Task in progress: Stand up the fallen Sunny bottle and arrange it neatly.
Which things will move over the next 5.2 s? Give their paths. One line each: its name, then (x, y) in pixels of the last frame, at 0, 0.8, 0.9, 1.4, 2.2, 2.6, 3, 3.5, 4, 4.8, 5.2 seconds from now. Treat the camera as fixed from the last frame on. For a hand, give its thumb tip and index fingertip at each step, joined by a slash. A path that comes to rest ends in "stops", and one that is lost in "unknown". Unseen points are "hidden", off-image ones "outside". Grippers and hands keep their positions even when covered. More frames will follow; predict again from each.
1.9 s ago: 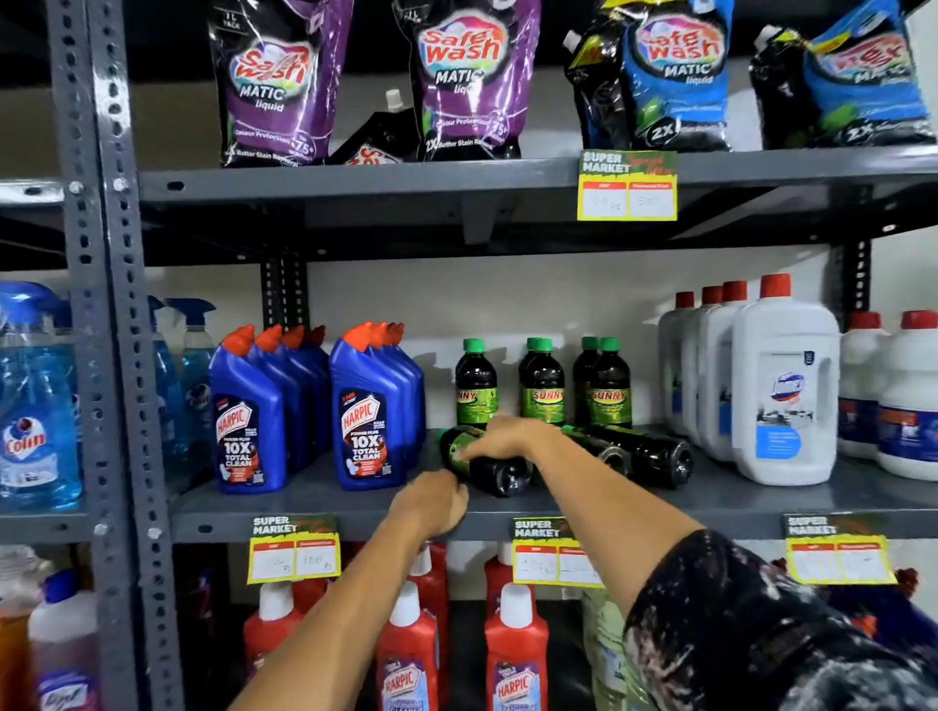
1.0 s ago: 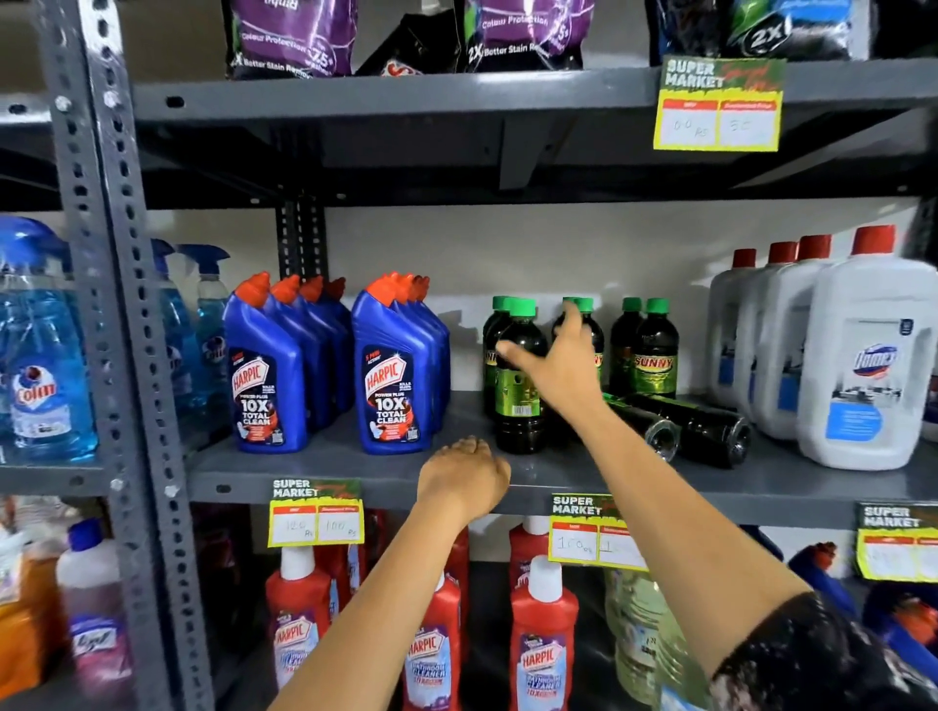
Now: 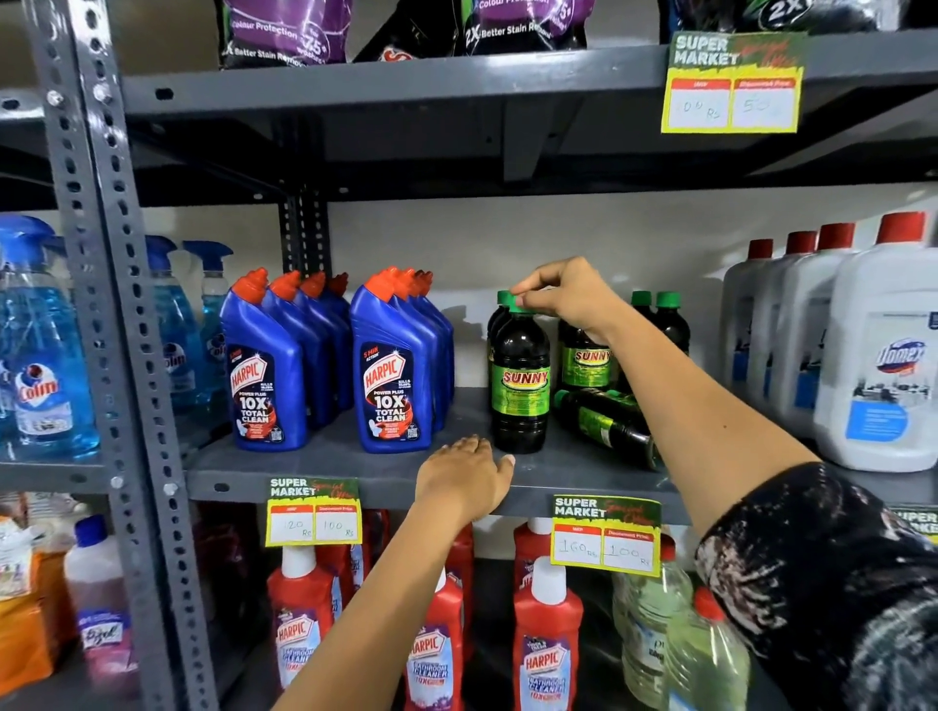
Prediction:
dark Sunny bottle with green cap: (611, 425) (602, 413) (601, 377) (616, 379) stops
dark Sunny bottle with green cap: (723, 431) (723, 431) (723, 431) (723, 431) (723, 431) (720, 435) (710, 381) (724, 382) (705, 380) stops
left hand: (507, 456)/(483, 436) (530, 455)/(485, 436) stops
right hand: (518, 307)/(512, 298) (576, 408)/(598, 373) (571, 371)/(609, 337) (591, 329)/(653, 298) (613, 299)/(601, 302) (655, 425)/(669, 382) (661, 394)/(709, 356) (688, 286)/(735, 278) (686, 303)/(698, 302) (681, 301)/(676, 303) (681, 299)/(669, 303)

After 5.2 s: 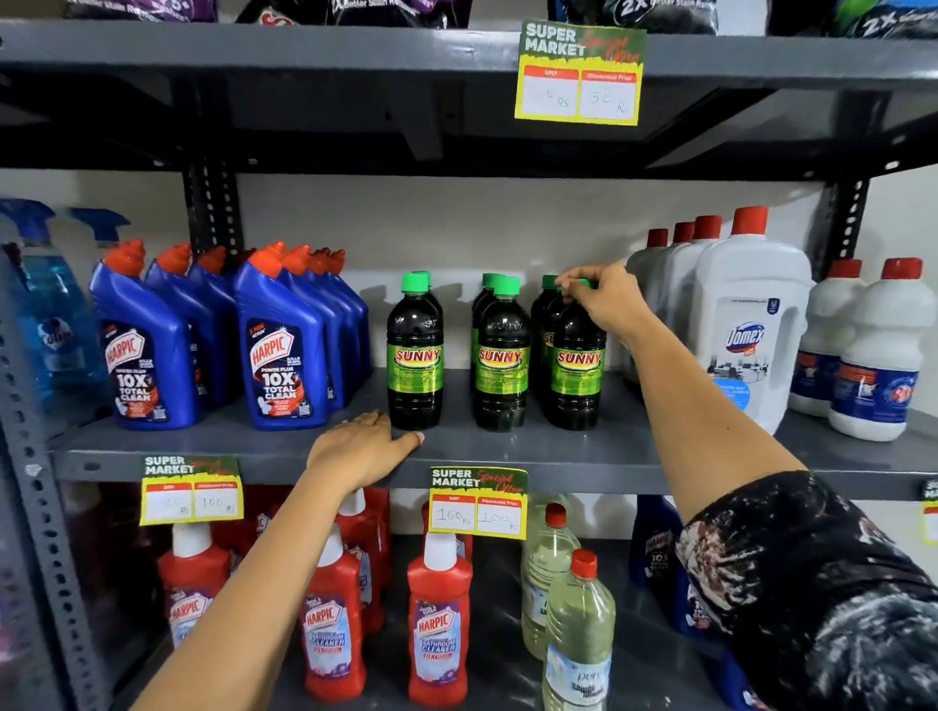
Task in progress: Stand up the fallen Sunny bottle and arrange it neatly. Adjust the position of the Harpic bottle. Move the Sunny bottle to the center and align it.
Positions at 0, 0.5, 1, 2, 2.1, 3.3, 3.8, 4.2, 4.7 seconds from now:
left hand: (422, 431)/(390, 407) (276, 397)/(257, 369) (196, 416)/(86, 356) (193, 417)/(77, 361) (193, 411)/(71, 363) (442, 418)/(382, 387) (441, 418)/(384, 390) (451, 404)/(378, 367) (529, 419)/(474, 387)
right hand: (566, 282)/(557, 286) (457, 285)/(452, 272) (226, 415)/(331, 350) (236, 416)/(334, 357) (240, 425)/(342, 361) (471, 424)/(523, 387) (471, 423)/(522, 391) (478, 430)/(523, 400) (547, 417)/(594, 382)

